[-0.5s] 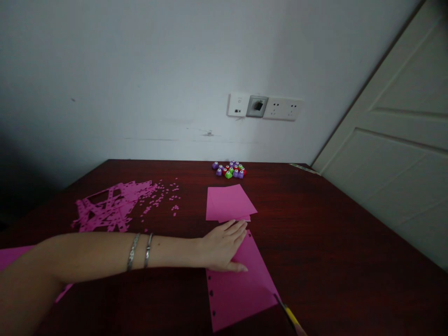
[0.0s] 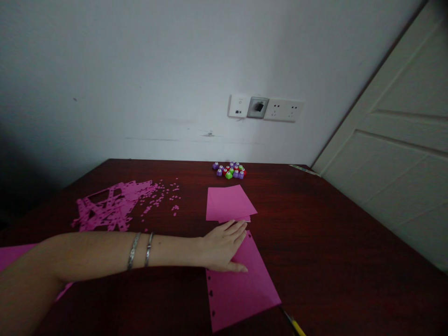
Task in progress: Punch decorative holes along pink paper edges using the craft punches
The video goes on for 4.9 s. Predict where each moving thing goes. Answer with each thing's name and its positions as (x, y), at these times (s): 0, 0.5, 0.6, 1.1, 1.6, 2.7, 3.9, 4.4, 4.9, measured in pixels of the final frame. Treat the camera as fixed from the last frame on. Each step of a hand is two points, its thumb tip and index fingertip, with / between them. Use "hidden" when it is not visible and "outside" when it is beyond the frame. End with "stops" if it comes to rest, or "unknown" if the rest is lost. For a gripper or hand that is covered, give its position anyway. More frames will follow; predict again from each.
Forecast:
yellow utility knife: hidden (311, 252) (286, 230) (227, 216) (161, 208) (138, 207) stops
pink paper sheet with punched edges: (239, 279) (239, 279) (239, 279) (239, 279) (239, 279) (230, 267) (235, 194) (237, 189) (237, 187)
left hand: (248, 272)/(250, 232) (258, 246)/(258, 224) (254, 225)/(255, 217) (228, 206)/(227, 209) (169, 196)/(166, 199) (176, 192)/(167, 189) (227, 191)/(224, 195) stops

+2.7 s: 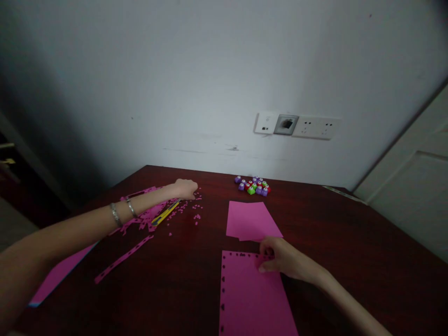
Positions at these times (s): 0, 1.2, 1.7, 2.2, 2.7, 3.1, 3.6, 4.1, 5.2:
pink paper sheet with punched edges: (254, 292) (266, 216) (269, 213) (268, 212) (263, 214) (271, 211) (257, 205) (261, 210) (265, 203)
left hand: (200, 201)/(193, 197) (252, 208)/(248, 211) (254, 209)/(249, 212) (253, 210)/(250, 212) (256, 211)/(251, 214) (254, 211)/(251, 214) (254, 208)/(251, 211) (252, 211)/(249, 214) (248, 197)/(249, 199)
right hand: (262, 267)/(262, 258) (255, 211)/(259, 214) (253, 213)/(251, 217) (255, 214)/(255, 218) (255, 215)/(256, 217) (255, 217)/(256, 218) (255, 214)/(250, 209) (258, 218)/(252, 213) (259, 200)/(257, 197)

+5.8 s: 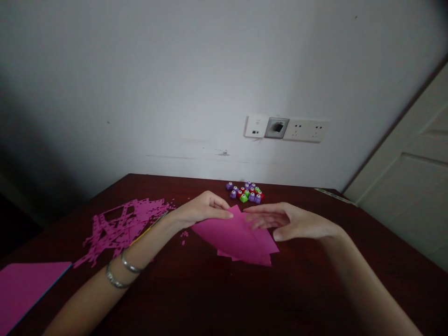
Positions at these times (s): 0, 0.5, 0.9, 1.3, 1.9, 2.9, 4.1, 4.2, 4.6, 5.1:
pink paper sheet with punched edges: (234, 235) (227, 268) (229, 264) (235, 260) (238, 256) (238, 252) (240, 258) (237, 258) (227, 241) (258, 228)
left hand: (234, 217)/(234, 219) (240, 234)/(235, 240) (240, 227)/(236, 234) (240, 223)/(240, 228) (242, 221)/(237, 228) (242, 226)/(240, 227) (242, 226)/(239, 228) (242, 226)/(238, 228) (230, 211)/(230, 213) (227, 210)/(229, 198)
right hand: (267, 234)/(244, 212) (240, 222)/(248, 237) (235, 216)/(245, 231) (237, 213)/(245, 229) (240, 210)/(246, 224) (237, 210)/(242, 227) (244, 206)/(255, 222) (244, 206)/(256, 222) (254, 215)/(262, 228) (258, 212)/(257, 213)

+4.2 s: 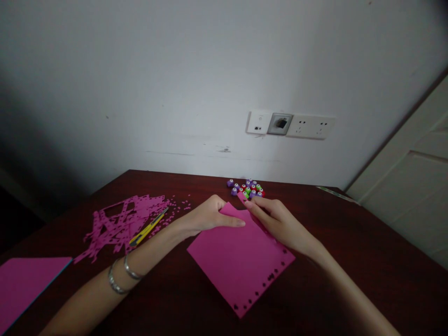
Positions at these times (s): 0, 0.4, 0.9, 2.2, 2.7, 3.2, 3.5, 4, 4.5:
pink paper sheet with punched edges: (239, 257) (229, 240) (261, 226) (258, 277) (257, 275) (249, 252) (250, 236) (238, 243) (238, 250)
left hand: (245, 225)/(241, 226) (233, 209)/(232, 210) (229, 207)/(231, 195) (248, 229)/(244, 234) (248, 229)/(244, 234) (239, 207)/(234, 207) (241, 210)/(234, 213) (243, 218)/(239, 223) (245, 221)/(245, 225)
right hand: (248, 204)/(259, 221) (257, 214)/(265, 227) (262, 210)/(260, 211) (246, 243)/(246, 248) (246, 240)/(247, 249) (250, 220)/(252, 235) (252, 207)/(253, 221) (244, 213)/(249, 227) (244, 210)/(256, 228)

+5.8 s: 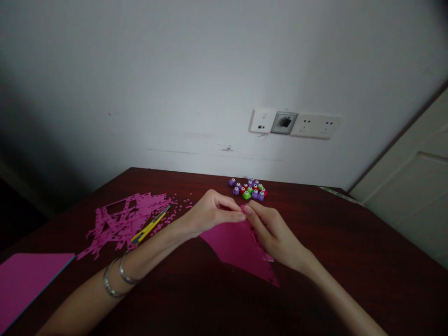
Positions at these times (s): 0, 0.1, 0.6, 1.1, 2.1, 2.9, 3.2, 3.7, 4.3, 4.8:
pink paper sheet with punched edges: (238, 246) (239, 246) (239, 251) (241, 245) (243, 253) (255, 216) (283, 255) (263, 270) (272, 282) (272, 286)
left hand: (248, 219)/(246, 220) (248, 219)/(246, 219) (246, 212)/(243, 216) (249, 222)/(247, 228) (247, 218)/(247, 223) (236, 195)/(237, 195) (238, 198)/(232, 198) (251, 224)/(239, 232) (254, 229)/(245, 238) (254, 228)/(242, 237)
right hand: (245, 211)/(253, 227) (246, 211)/(253, 227) (249, 210)/(259, 227) (251, 207)/(261, 222) (262, 196)/(271, 213) (276, 201)/(272, 200) (262, 227)/(260, 231) (250, 241)/(246, 246) (252, 251)/(264, 257) (251, 247)/(253, 254)

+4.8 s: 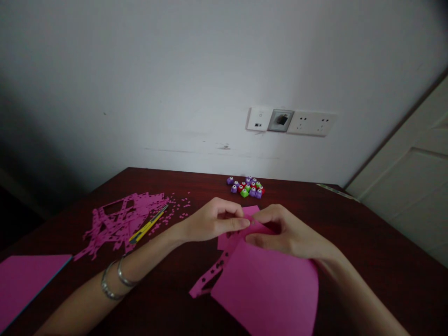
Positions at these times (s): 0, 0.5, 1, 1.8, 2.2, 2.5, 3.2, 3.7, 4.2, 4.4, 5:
pink paper sheet with punched edges: (268, 281) (270, 285) (265, 281) (255, 268) (258, 274) (258, 276) (253, 255) (258, 267) (269, 269) (271, 268) (256, 253)
left hand: (251, 224)/(239, 233) (252, 225)/(237, 237) (251, 224)/(240, 235) (249, 233)/(236, 237) (249, 233)/(232, 237) (249, 232)/(235, 238) (244, 233)/(233, 235) (245, 233)/(233, 237) (244, 231)/(233, 236) (241, 226)/(232, 232) (230, 207)/(229, 211)
right hand: (247, 243)/(250, 250) (248, 248)/(244, 252) (248, 251)/(243, 250) (244, 246)/(247, 248) (244, 250)/(270, 252) (245, 253)/(260, 258) (252, 241)/(250, 234) (254, 244)/(248, 237) (260, 251)/(257, 247) (261, 248)/(256, 246) (253, 223)/(253, 237)

